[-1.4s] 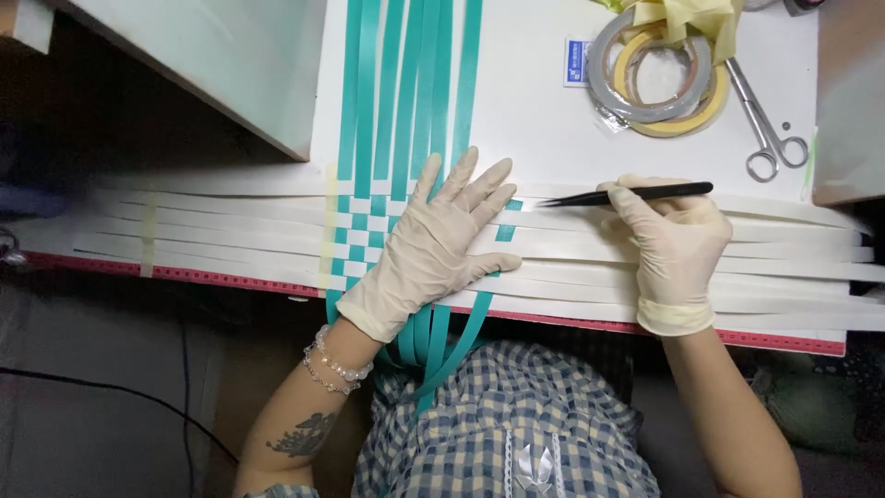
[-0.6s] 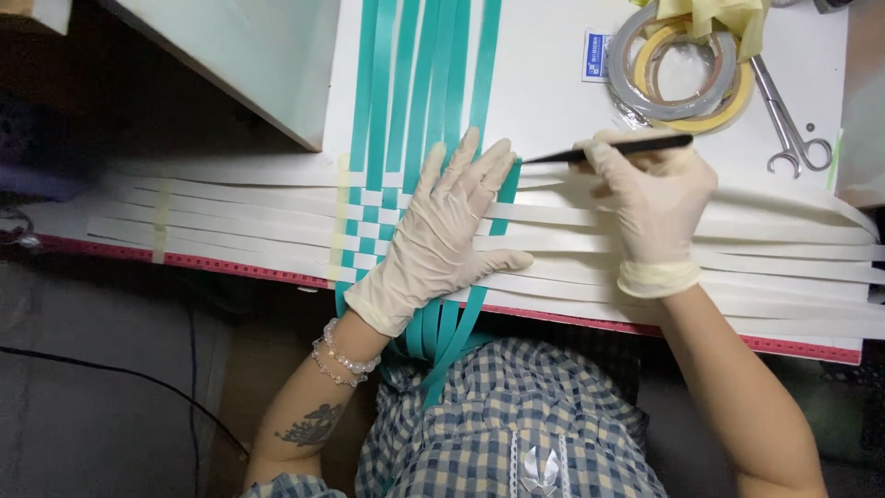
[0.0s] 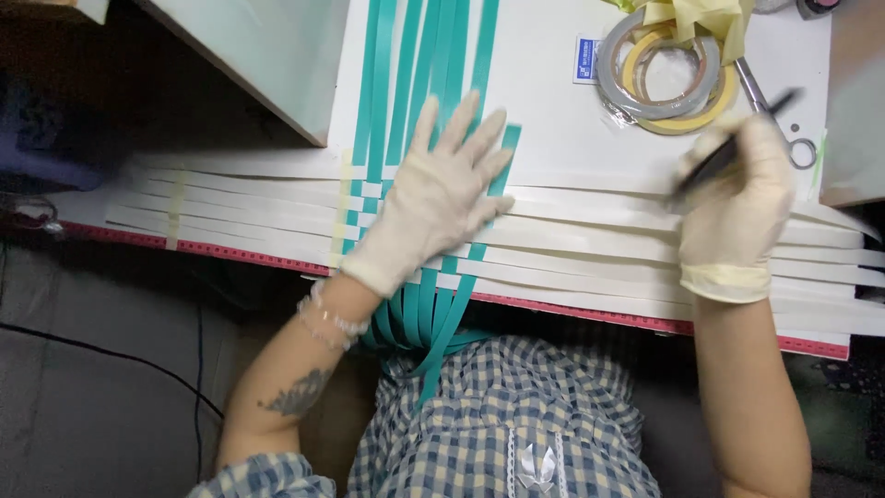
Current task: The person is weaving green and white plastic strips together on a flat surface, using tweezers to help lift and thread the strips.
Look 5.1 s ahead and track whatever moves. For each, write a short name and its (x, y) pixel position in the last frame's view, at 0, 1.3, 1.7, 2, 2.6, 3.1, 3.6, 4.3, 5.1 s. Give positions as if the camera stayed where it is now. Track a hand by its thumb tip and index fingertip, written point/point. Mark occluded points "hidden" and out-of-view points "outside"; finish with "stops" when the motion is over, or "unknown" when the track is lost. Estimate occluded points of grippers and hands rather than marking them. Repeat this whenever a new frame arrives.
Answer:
black tweezers: (733, 148) (627, 209) (631, 204) (651, 214) (598, 137) (609, 140) stops
green plastic strip: (477, 253) (494, 187) (499, 182) (485, 216) (485, 216) (489, 233) (465, 224) stops
left hand: (516, 206)/(516, 148) (569, 87)/outside (556, 49)/outside (508, 222)/(547, 106) (474, 351)/(443, 339) (488, 349)/(483, 361) (445, 325)/(456, 341) (470, 315)/(491, 162) (449, 324)/(469, 166)
right hand: (753, 119)/(726, 135) (623, 178)/(610, 196) (627, 176)/(617, 193) (653, 176)/(620, 188) (592, 141)/(586, 127) (477, 290)/(481, 173) (441, 288)/(454, 161) (468, 304)/(493, 186) (465, 304)/(494, 185)

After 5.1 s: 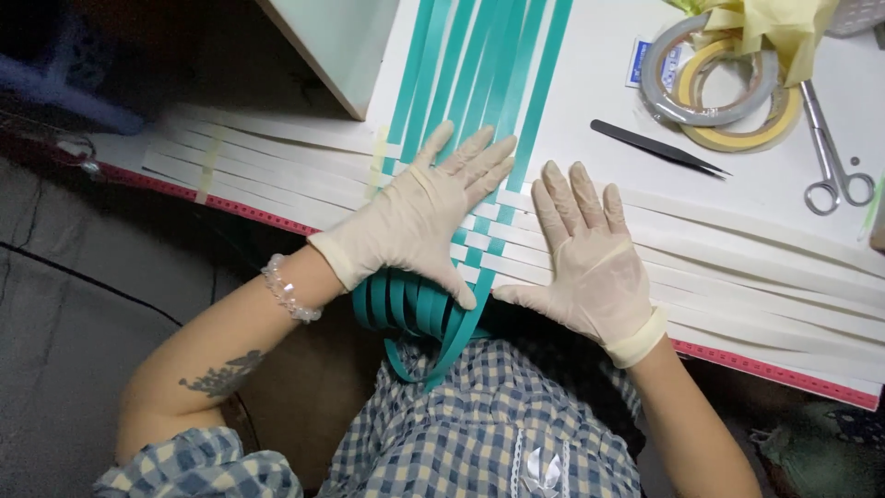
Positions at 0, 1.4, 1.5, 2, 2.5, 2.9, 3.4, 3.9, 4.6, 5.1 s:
left hand: (473, 316)/(514, 158) (487, 312)/(527, 176) (488, 311)/(529, 176) (495, 394)/(527, 298) (492, 267)/(470, 160) (488, 272)/(471, 171) (494, 272)/(478, 179) (443, 266)/(453, 180) (456, 286)/(459, 183) (461, 281)/(468, 187)
right hand: (494, 296)/(538, 180) (495, 298)/(537, 182) (496, 299)/(539, 182) (498, 298)/(535, 189) (468, 288)/(516, 190) (470, 277)/(515, 206) (460, 292)/(509, 197) (456, 288)/(504, 175) (447, 288)/(480, 180) (470, 287)/(514, 163)

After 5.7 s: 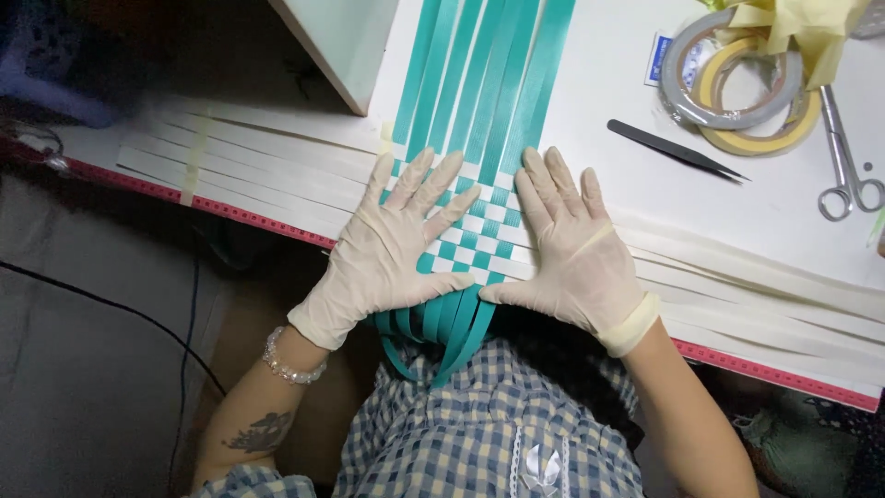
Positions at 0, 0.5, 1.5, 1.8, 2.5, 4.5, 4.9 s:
green plastic strip: (514, 202) (512, 221) stops
green plastic strip: hidden hidden hidden hidden (211, 262) (498, 428) (513, 464)
left hand: (476, 286)/(481, 188) (496, 258)/(479, 148) (222, 227)/(222, 222) (196, 246)/(205, 241) (197, 240)/(192, 242) (407, 428)/(406, 397) (478, 416)/(479, 386)
right hand: (479, 298)/(518, 168) (482, 303)/(532, 186) (605, 400)/(612, 368) (629, 415)/(632, 387) (658, 434)/(653, 405) outside (503, 406)/(474, 445)

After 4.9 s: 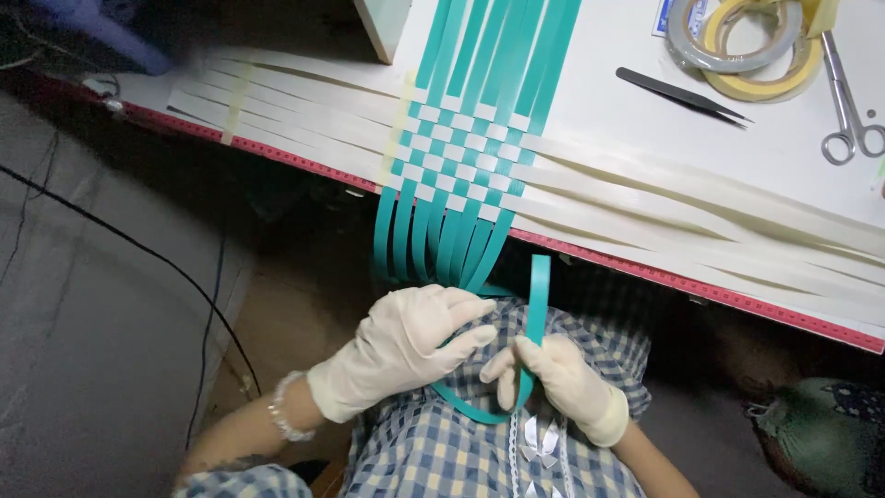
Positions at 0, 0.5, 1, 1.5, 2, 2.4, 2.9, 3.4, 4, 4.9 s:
green plastic strip: (523, 387) (516, 342) (498, 307) (498, 307) (500, 296) (504, 287) (517, 279) (522, 271) (525, 267) (534, 256)
left hand: (489, 336)/(491, 309) (502, 291)/(508, 253) (512, 254)/(503, 240) (516, 253)/(511, 255) (512, 254)/(508, 259) (518, 249)/(514, 256) (527, 239)/(524, 248) (519, 246)/(534, 207) (521, 248)/(533, 215) (543, 230)/(535, 228)
right hand: (514, 336)/(484, 376) (493, 287)/(488, 347) (499, 309)/(510, 315) (553, 237)/(548, 204) (557, 235)/(556, 215) (554, 238)/(554, 210) (565, 234)/(573, 209) (602, 240)/(610, 221) (621, 229)/(642, 207) (599, 217)/(604, 203)

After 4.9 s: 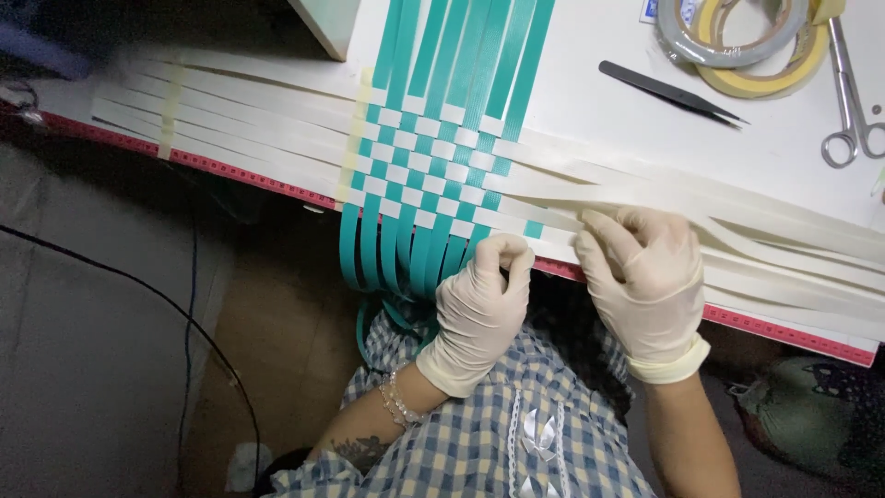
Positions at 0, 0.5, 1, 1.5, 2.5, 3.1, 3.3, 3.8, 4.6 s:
green plastic strip: (514, 277) (518, 279) (523, 269) (521, 273) (532, 269) (551, 241) (554, 244) (549, 237) (546, 236)
left hand: (524, 248)/(515, 246) (531, 248)/(524, 237) (532, 266)/(510, 239) (506, 280)/(503, 284) (526, 280)/(512, 288) (551, 280)/(546, 229) (567, 281)/(579, 225) (563, 272)/(577, 219) (560, 273)/(558, 212)
right hand: (585, 231)/(589, 216) (566, 235)/(573, 205) (560, 235)/(570, 198) (563, 228)/(595, 202) (561, 236)/(610, 200) (560, 236)/(599, 207) (583, 248)/(603, 215) (633, 227)/(667, 198) (620, 225)/(627, 200)

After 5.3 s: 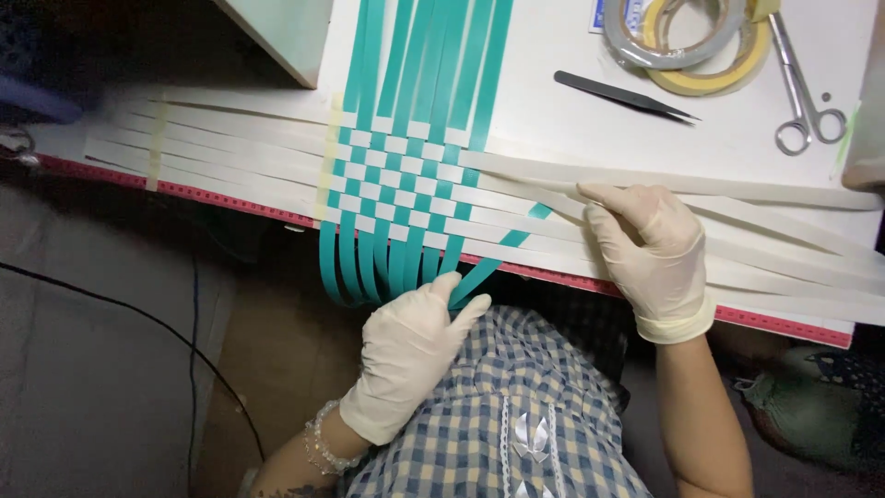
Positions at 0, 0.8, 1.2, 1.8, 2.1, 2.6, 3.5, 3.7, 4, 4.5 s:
green plastic strip: (481, 271) (522, 275) (523, 277) (528, 278) (527, 278) (520, 276) (518, 269) (495, 271) (498, 256) (495, 237)
left hand: (487, 303)/(453, 282) (530, 284)/(516, 320) (527, 291)/(516, 318) (530, 289)/(520, 310) (532, 281)/(523, 329) (527, 275)/(534, 282) (528, 339)/(497, 329) (495, 296)/(501, 328) (503, 257)/(514, 291) (501, 325)/(472, 279)
right hand: (591, 206)/(587, 193) (596, 193)/(606, 176) (556, 209)/(540, 182) (560, 209)/(568, 183) (572, 201)/(573, 179) (580, 192)/(578, 161) (539, 209)/(542, 175) (536, 211)/(545, 174) (530, 217)/(541, 167) (502, 124)/(512, 59)

